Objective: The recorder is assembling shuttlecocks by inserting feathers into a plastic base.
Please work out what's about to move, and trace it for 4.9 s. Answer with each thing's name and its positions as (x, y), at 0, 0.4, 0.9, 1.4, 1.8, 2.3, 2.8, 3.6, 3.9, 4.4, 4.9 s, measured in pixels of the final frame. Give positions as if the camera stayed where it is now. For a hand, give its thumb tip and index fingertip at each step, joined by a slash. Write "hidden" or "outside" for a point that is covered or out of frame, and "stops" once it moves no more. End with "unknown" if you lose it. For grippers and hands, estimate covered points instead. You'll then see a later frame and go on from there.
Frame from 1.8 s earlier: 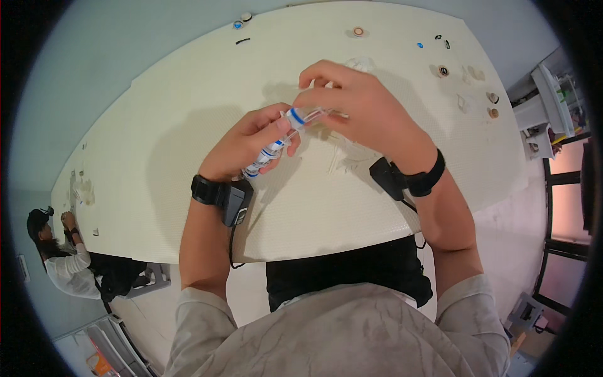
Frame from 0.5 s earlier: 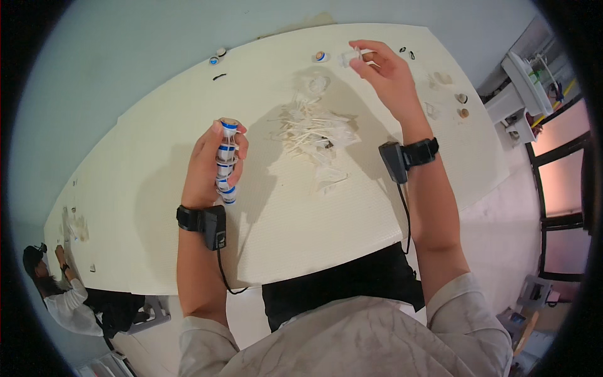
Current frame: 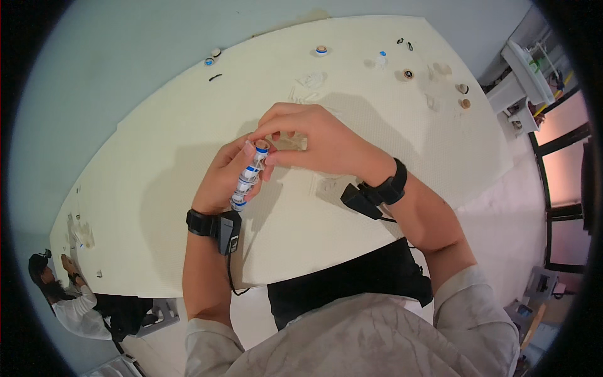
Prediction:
white cork base with blue band: (261, 148) (267, 154) (296, 89) (260, 113) stops
white cork base with blue band: (253, 172) (253, 181) (252, 174) (257, 174) (271, 149) (253, 151) (269, 154) (362, 79) stops
white cork base with blue band: (246, 182) (251, 189) (248, 186) (246, 189) (245, 193) (232, 186) (247, 192) (244, 191) (251, 181) (263, 161) (221, 146)
white cork base with blue band: hidden hidden hidden hidden hidden hidden hidden hidden (245, 203) (244, 202) (220, 188)
white cork base with blue band: (237, 204) (239, 205) (239, 206) (239, 206) (239, 207) (229, 204) (239, 207) (239, 208) (241, 210) (239, 209) (221, 196)
white plastic shuttlecock frame: (257, 161) (261, 170) (261, 155) (267, 147) (283, 138) (334, 77) (374, 72) stops
white plastic shuttlecock frame: hidden hidden hidden hidden hidden (244, 170) (260, 178) (261, 173) (275, 148) (280, 140) (358, 56)
white plastic shuttlecock frame: hidden hidden hidden hidden hidden hidden hidden hidden (257, 187) (257, 183) (226, 167)
left hand: (250, 132)/(271, 146) (263, 148)/(280, 153) (257, 138)/(277, 150) (263, 145)/(278, 131) (270, 151)/(284, 160) (243, 137)/(261, 157) (263, 141)/(276, 159) (262, 143)/(275, 121) (265, 144)/(283, 143) (266, 141)/(276, 169) (234, 125)/(249, 151)
right hand: (272, 159)/(258, 137) (281, 159)/(275, 141) (322, 75)/(316, 70) (281, 148)/(268, 130) (290, 150)/(271, 130) (327, 86)/(322, 67) (276, 155)/(264, 131) (273, 173)/(253, 143) (285, 159)/(265, 134) (291, 147)/(280, 129) (352, 65)/(352, 40)

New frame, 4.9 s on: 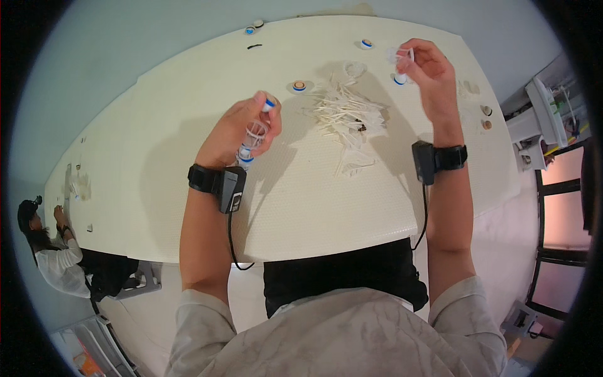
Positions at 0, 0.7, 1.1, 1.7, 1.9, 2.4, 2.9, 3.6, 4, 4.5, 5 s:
white cork base with blue band: (268, 105) (309, 129) (351, 112) (403, 94) stops
white cork base with blue band: hidden hidden hidden (293, 128) (290, 128) (275, 111) (304, 131) (373, 74) stops
white cork base with blue band: (244, 153) (284, 167) (286, 165) (298, 164) (296, 164) (282, 156) (292, 165) (289, 168) (293, 161) (305, 120) (284, 105)
white cork base with blue band: (244, 161) (266, 179) (264, 177) (266, 178) (264, 178) (259, 169) (268, 177) (269, 180) (270, 184) stops
white plastic shuttlecock frame: (402, 56) (406, 35) (406, 35) (406, 35) (406, 35) (406, 35) (406, 35) (406, 35) (406, 35) (406, 35) hidden
white plastic shuttlecock frame: (254, 133) (288, 159) (285, 154) (315, 109) (312, 111) (402, 62) hidden hidden hidden hidden hidden
white plastic shuttlecock frame: hidden hidden hidden (279, 159) (277, 160) (264, 150) (283, 161) (283, 159) (283, 151) (303, 111) (394, 58)
left hand: (273, 92)/(280, 121) (310, 125)/(315, 141) (303, 111)/(319, 136) (289, 101)/(309, 139) (294, 108)/(301, 139) (271, 88)/(282, 125) (303, 110)/(309, 139) (272, 89)/(315, 110) (276, 88)/(318, 111) (287, 97)/(300, 134) (268, 89)/(276, 122)
right hand: (396, 62)/(399, 40) (314, 138)/(303, 119) (362, 72)/(367, 59) (319, 120)/(313, 100) (315, 124)/(307, 104) (388, 58)/(395, 41) (307, 141)/(300, 119) (289, 164)/(294, 149) (301, 149)/(307, 144) (317, 117)/(322, 109) (375, 63)/(379, 49)

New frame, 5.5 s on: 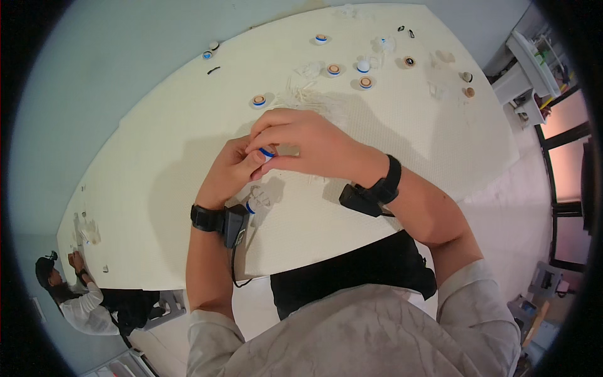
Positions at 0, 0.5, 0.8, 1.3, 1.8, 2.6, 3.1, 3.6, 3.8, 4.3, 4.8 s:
white cork base with blue band: (266, 153) (363, 52) (317, 49) stops
white cork base with blue band: (250, 208) (255, 211) (264, 191) (263, 154) (264, 148) (243, 131) (268, 152) (385, 73) (400, 79) stops
white plastic shuttlecock frame: (258, 196) (263, 198) (272, 173) (278, 136) (276, 132) (346, 41) hidden hidden hidden hidden hidden
left hand: (267, 141)/(269, 155) (265, 209)/(262, 183) (273, 173)/(272, 151) (260, 138)/(271, 153) (259, 129)/(271, 153) (234, 116)/(249, 146) (264, 138)/(270, 164) (247, 119)/(242, 144) (232, 113)/(227, 137) (280, 136)/(281, 123) (265, 128)/(278, 120)
right hand: (269, 167)/(258, 149) (297, 98)/(298, 79) (273, 188)/(263, 174) (282, 153)/(278, 134) (283, 142)/(279, 125) (339, 50)/(347, 24) (271, 169)/(262, 151) (387, 26)/(386, 22) (445, 44)/(444, 41) (366, 106)/(362, 95) (316, 68)/(303, 58)

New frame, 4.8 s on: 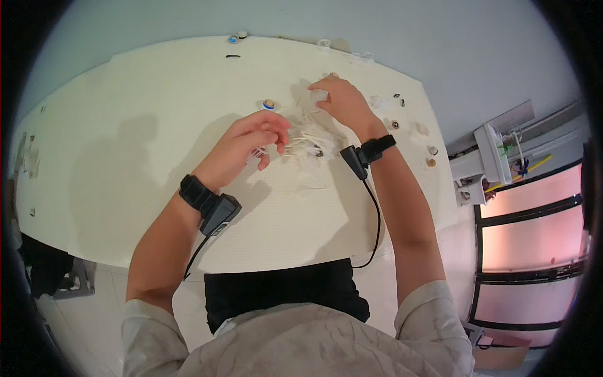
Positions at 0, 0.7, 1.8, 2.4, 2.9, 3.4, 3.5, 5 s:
white plastic shuttlecock frame: (379, 102) (379, 102) (376, 103) (262, 143) hidden hidden hidden hidden
white plastic shuttlecock frame: hidden hidden hidden (357, 92) (345, 91) (282, 127) (284, 124) hidden
stack of white plastic frames: (257, 153) (254, 143) (257, 140) (258, 150) (259, 140) (258, 145) (258, 144) (257, 125)
white plastic shuttlecock frame: (319, 95) (258, 139) hidden hidden hidden hidden hidden hidden
left hand: (274, 127)/(286, 125) (239, 90)/(275, 100) (259, 111)/(267, 132) (264, 115)/(275, 133) (261, 111)/(273, 133) (256, 110)/(272, 132) (256, 110)/(273, 131) (248, 102)/(268, 110)
right hand: (321, 97)/(315, 83) (261, 157)/(259, 147) (369, 97)/(372, 95) (271, 145)/(270, 138) (351, 91)/(349, 89) (289, 132)/(289, 131) (290, 134)/(291, 133) (271, 109)/(266, 104)

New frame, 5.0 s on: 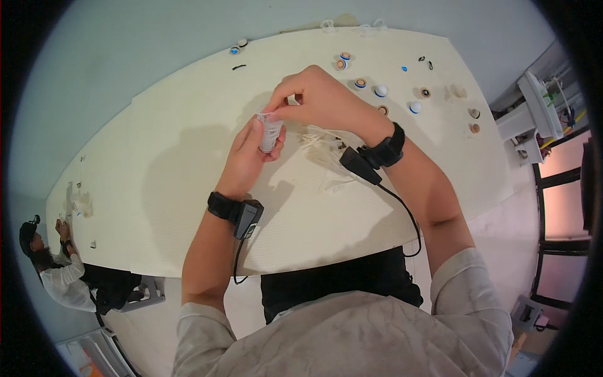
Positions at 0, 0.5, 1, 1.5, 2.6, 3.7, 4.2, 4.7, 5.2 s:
stack of white plastic frames: (269, 132) (266, 134) (266, 142) (272, 142) (272, 138) (272, 141) (271, 138) (268, 143) (266, 148)
left hand: (255, 113)/(280, 113) (254, 115)/(279, 119) (255, 126)/(278, 129) (265, 128)/(286, 131) (261, 120)/(286, 125) (255, 123)/(287, 118) (252, 127)/(287, 118) (246, 128)/(282, 129) (241, 121)/(283, 119)
right hand: (276, 115)/(271, 110) (340, 36)/(339, 30) (365, 32)/(363, 22) (380, 22)/(380, 14) (300, 130)/(277, 112) (281, 124)/(273, 100) (287, 104)/(273, 69) (284, 140)/(263, 119) (278, 171)/(250, 116)

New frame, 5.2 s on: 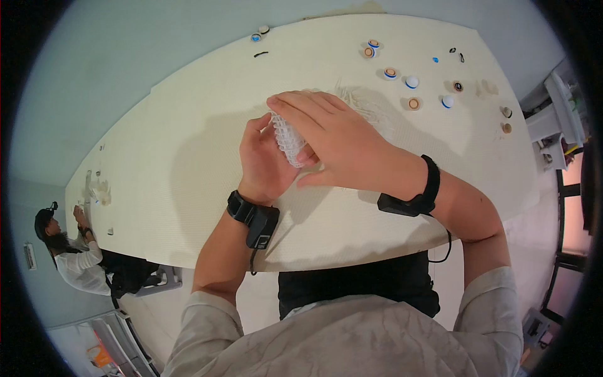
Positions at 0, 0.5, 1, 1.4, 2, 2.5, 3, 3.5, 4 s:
stack of white plastic frames: (290, 139) (298, 140) (297, 138) (297, 140) (297, 142) (297, 144) (295, 147) stops
left hand: (264, 111)/(308, 109) (260, 102)/(316, 104) (264, 102)/(313, 109) (272, 101)/(312, 108) (271, 104)/(309, 113) (268, 102)/(310, 119) (256, 102)/(318, 110) (259, 105)/(318, 101) (251, 104)/(312, 121)
right hand: (301, 164)/(273, 105) (312, 153)/(282, 106) (314, 155)/(284, 108) (314, 156)/(286, 109) (313, 158)/(287, 110) (311, 157)/(288, 117) (310, 156)/(286, 122) (308, 159)/(289, 126) (309, 161)/(279, 120)

